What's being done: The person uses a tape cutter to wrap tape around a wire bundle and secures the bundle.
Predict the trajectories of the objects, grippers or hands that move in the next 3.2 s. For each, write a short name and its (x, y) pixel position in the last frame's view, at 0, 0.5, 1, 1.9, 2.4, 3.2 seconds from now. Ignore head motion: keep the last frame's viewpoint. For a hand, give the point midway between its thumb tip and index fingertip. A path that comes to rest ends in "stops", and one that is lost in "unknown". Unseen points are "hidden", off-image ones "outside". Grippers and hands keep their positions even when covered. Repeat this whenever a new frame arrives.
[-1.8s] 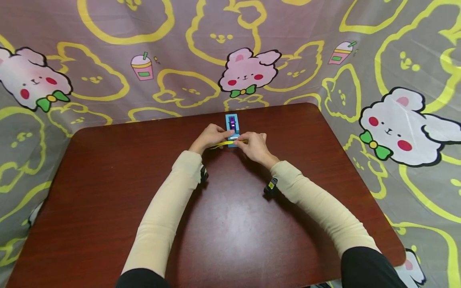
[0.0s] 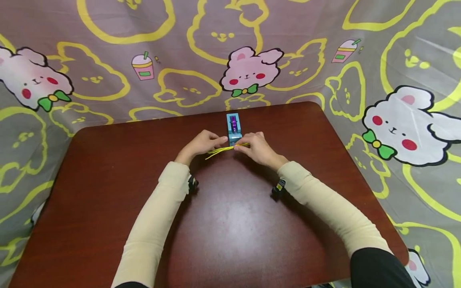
yellow wire bundle: (229, 148) (230, 144) (229, 145) (231, 149) (232, 150) (235, 157)
left hand: (225, 143) (223, 148) (224, 148) (226, 151) (224, 153) (220, 161)
right hand: (234, 148) (232, 142) (230, 147) (235, 155) (243, 151) (251, 154)

